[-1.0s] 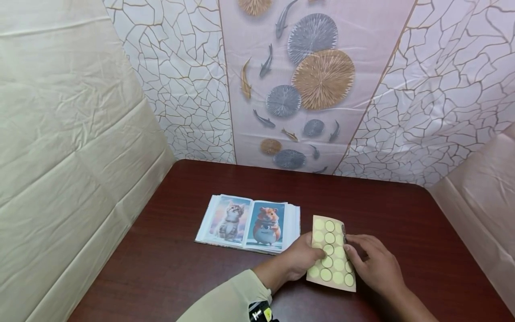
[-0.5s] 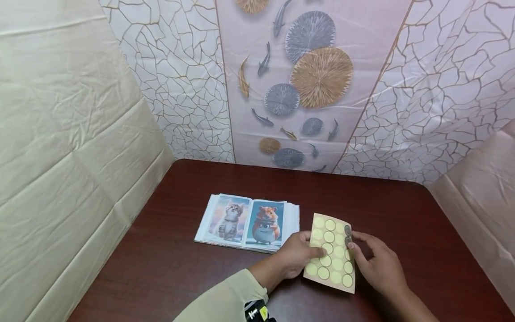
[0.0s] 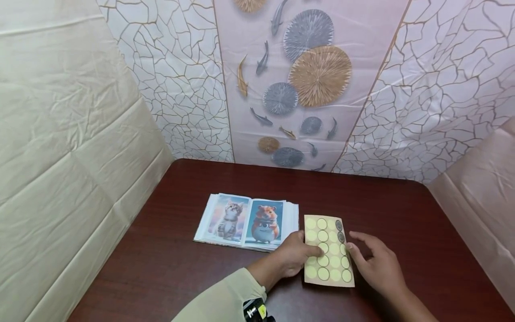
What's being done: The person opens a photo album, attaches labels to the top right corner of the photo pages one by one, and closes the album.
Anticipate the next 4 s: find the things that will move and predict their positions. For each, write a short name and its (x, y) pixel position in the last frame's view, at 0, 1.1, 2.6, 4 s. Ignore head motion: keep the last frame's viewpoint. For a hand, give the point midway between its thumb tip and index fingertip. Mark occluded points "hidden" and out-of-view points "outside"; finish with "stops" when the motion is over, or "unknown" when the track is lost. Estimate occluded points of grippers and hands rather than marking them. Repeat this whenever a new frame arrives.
right hand: (353, 238) (346, 244) (346, 249) (358, 244)

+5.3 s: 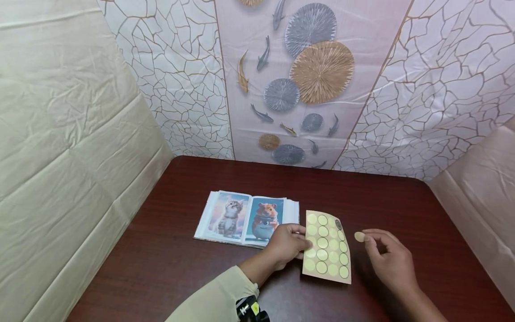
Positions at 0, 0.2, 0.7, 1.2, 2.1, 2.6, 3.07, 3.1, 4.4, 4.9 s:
yellow label sheet: (327, 247) (327, 245) (332, 241) (337, 243) (338, 248) (338, 253) stops
round dark label: (360, 236) (357, 238) (354, 238) (348, 239) (337, 245) (335, 246) (336, 246) (336, 246) (332, 224) (325, 220)
left hand: (317, 238) (317, 236) (323, 233) (327, 233) (327, 236) (322, 237) (321, 239) (321, 239) (292, 234) (281, 233)
right hand: (369, 236) (366, 237) (363, 238) (355, 237) (344, 242) (343, 245) (343, 246) (344, 246) (340, 224) (333, 220)

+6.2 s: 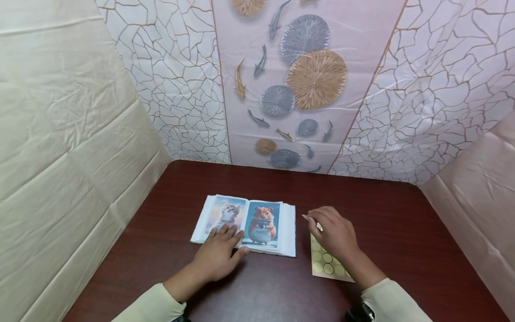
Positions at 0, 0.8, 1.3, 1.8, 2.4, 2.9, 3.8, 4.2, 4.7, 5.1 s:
round dark label: (305, 216) (295, 212) (283, 208) (277, 205) (270, 203) (265, 201) (258, 199) (254, 199) (251, 198) (249, 198)
right hand: (314, 216) (304, 211) (291, 207) (282, 205) (276, 202) (273, 200) (266, 198) (262, 197) (258, 196) (257, 197)

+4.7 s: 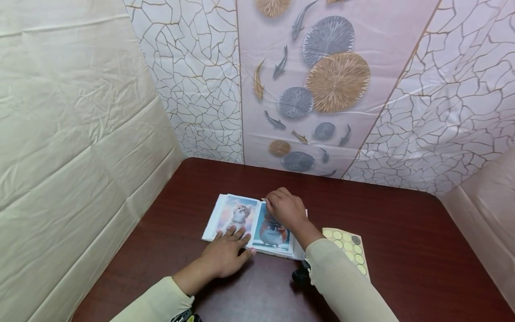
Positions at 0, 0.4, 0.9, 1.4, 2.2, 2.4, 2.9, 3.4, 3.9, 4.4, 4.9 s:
right hand: (271, 198) (270, 198) (267, 198) (267, 198) (265, 199) (265, 199) (265, 200) (263, 205) (259, 210) (253, 211) (258, 210)

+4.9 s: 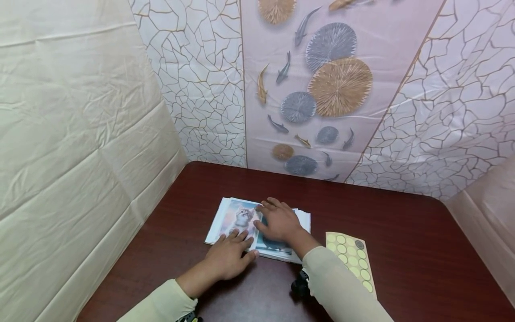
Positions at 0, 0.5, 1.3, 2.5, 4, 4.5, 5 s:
left hand: (261, 244) (261, 242) (272, 235) (292, 240) (315, 251) (322, 254) (333, 259)
right hand: (261, 214) (274, 212) (295, 217) (329, 236) (351, 272) stops

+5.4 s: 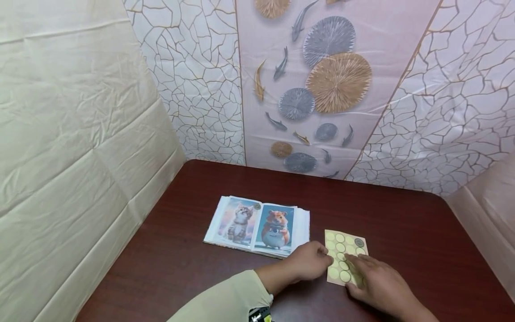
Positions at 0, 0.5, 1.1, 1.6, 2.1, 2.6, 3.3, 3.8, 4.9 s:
left hand: (334, 255) (333, 249) (335, 245) (338, 249) (341, 248) (341, 245) (338, 245) (337, 246) (341, 235)
right hand: (350, 267) (350, 268) (349, 270) (349, 270) (370, 246) (375, 235) (370, 233) (372, 231) (363, 239)

